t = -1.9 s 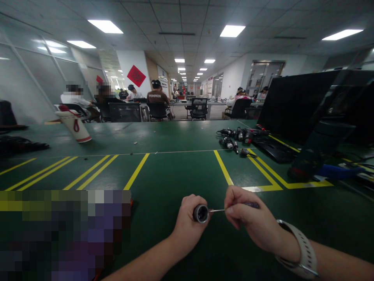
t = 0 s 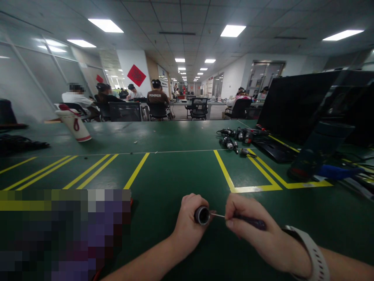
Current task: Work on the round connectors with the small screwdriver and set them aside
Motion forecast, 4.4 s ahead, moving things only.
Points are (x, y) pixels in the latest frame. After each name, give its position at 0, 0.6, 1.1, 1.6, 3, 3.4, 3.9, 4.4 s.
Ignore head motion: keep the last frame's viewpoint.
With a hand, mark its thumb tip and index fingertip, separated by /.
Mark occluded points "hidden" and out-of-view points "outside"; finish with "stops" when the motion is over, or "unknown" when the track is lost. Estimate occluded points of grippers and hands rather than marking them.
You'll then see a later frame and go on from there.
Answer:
small purple-handled screwdriver: (237, 219) (237, 213) (234, 209) (234, 218) (230, 206) (236, 215) (233, 207) (240, 217)
right hand: (229, 221)/(234, 228) (230, 218)/(234, 221) (229, 213)/(231, 213) (228, 221)/(232, 226) (229, 207)/(232, 206) (228, 218)/(233, 221) (231, 211)/(234, 211) (234, 221)/(240, 226)

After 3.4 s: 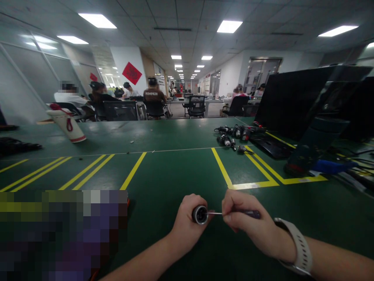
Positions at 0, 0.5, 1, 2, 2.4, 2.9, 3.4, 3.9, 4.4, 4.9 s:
small purple-handled screwdriver: (233, 213) (230, 205) (237, 215) (234, 212) (239, 218) (234, 213) (233, 213) (234, 208) (236, 203) (238, 210)
left hand: (212, 213)/(205, 217) (214, 214)/(206, 219) (213, 215)/(206, 218) (214, 214)/(207, 217) (215, 215)/(207, 215) (212, 213)/(205, 216) (213, 214)/(205, 218) (214, 213)/(206, 210) (217, 215)/(209, 208) (215, 211)/(206, 213)
right hand: (225, 216)/(230, 219) (228, 209)/(231, 209) (231, 219)/(237, 224) (229, 216)/(233, 219) (233, 220)/(241, 230) (228, 218)/(232, 222) (227, 218)/(230, 220) (228, 211)/(231, 211) (226, 207)/(230, 208) (225, 212)/(235, 227)

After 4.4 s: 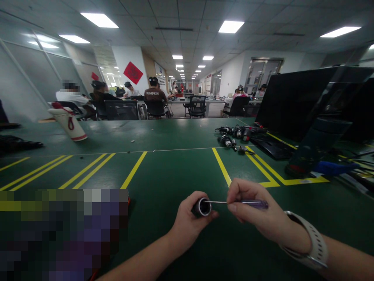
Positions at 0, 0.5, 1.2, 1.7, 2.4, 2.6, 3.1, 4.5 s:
small purple-handled screwdriver: (237, 203) (239, 210) (234, 221) (229, 200) (230, 202) (234, 205) (231, 201) (245, 174)
round black connector with metal ring: (202, 207) (200, 210) (201, 212) (200, 209) (201, 213) (201, 212) (202, 214) (235, 174)
left hand: (217, 215)/(209, 208) (215, 211)/(207, 213) (211, 211)/(205, 216) (213, 210)/(205, 214) (213, 212)/(207, 216) (213, 212)/(207, 216) (212, 213)/(207, 217) (208, 203)/(196, 179)
right hand: (227, 207)/(232, 208) (226, 212)/(236, 228) (220, 222)/(225, 236) (220, 189)/(225, 206) (220, 192)/(226, 209) (221, 198)/(227, 217) (220, 191)/(227, 209) (239, 184)/(236, 176)

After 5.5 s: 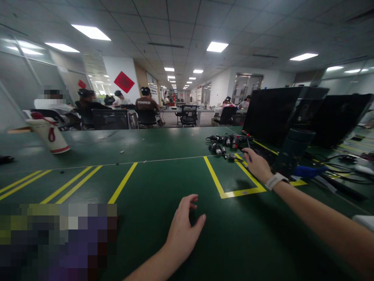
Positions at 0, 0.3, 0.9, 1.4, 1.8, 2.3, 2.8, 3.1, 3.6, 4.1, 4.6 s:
small purple-handled screwdriver: (251, 151) (236, 149) (217, 177) (206, 201) (215, 200) (218, 220) (218, 211) (218, 215) (220, 217) (218, 212) (219, 217)
round black connector with metal ring: (231, 158) (229, 158) (199, 182) (189, 214) (186, 216) (187, 220) stops
left hand: (202, 215)/(198, 197) (200, 217)/(198, 198) (197, 214)/(191, 192) (198, 221)/(201, 203) (203, 215)/(195, 217) (200, 219)/(195, 222) stops
right hand: (242, 158)/(242, 154) (226, 154)/(227, 151) (204, 187)/(205, 178) (200, 221)/(196, 215) (214, 205)/(201, 199) (209, 216)/(210, 232) (209, 206)/(210, 221) (211, 211)/(211, 227) (212, 211)/(213, 229) (210, 204)/(211, 220) (210, 211)/(211, 229)

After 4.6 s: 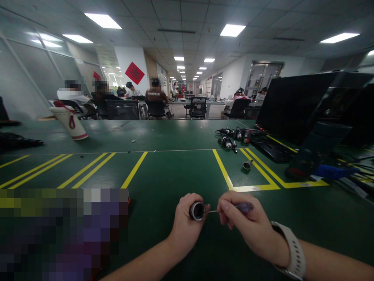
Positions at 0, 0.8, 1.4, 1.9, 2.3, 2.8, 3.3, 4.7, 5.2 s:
small purple-handled screwdriver: (230, 209) (230, 210) (232, 212) (227, 202) (230, 207) (228, 200) (227, 202) (231, 203) (232, 218)
right hand: (220, 203)/(221, 221) (222, 203)/(222, 221) (224, 205)/(225, 225) (221, 191)/(220, 206) (220, 199)/(221, 217) (222, 190)/(222, 206) (219, 191)/(221, 207) (226, 194)/(226, 211) (224, 214)/(224, 231)

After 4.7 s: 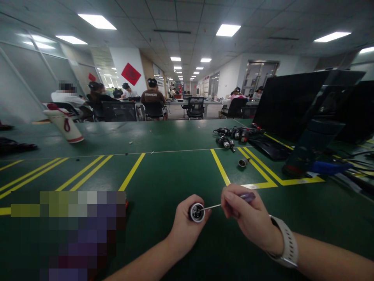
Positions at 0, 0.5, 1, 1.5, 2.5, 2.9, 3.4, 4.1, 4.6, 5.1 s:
small purple-handled screwdriver: (228, 203) (229, 218) (228, 208) (229, 211) (232, 206) (233, 227) (236, 216) (232, 221) (226, 200) (227, 203)
round black connector with metal ring: (197, 212) (196, 211) (196, 210) (196, 211) (197, 213) (201, 217) (201, 214) (205, 217) (207, 221) (205, 223)
left hand: (211, 211)/(204, 214) (211, 210)/(203, 214) (211, 209)/(203, 212) (212, 211)/(204, 213) (212, 213)/(205, 215) (210, 217)/(207, 218) (215, 215)/(208, 217) (215, 221)/(211, 215) (216, 224)/(214, 219) (214, 222)/(211, 223)
right hand: (223, 194)/(223, 210) (221, 214)/(222, 231) (221, 202)/(220, 220) (225, 202)/(226, 224) (227, 196)/(229, 218) (222, 224)/(226, 241) (227, 213)/(233, 232) (218, 220)/(229, 239) (218, 186)/(225, 206) (217, 191)/(225, 213)

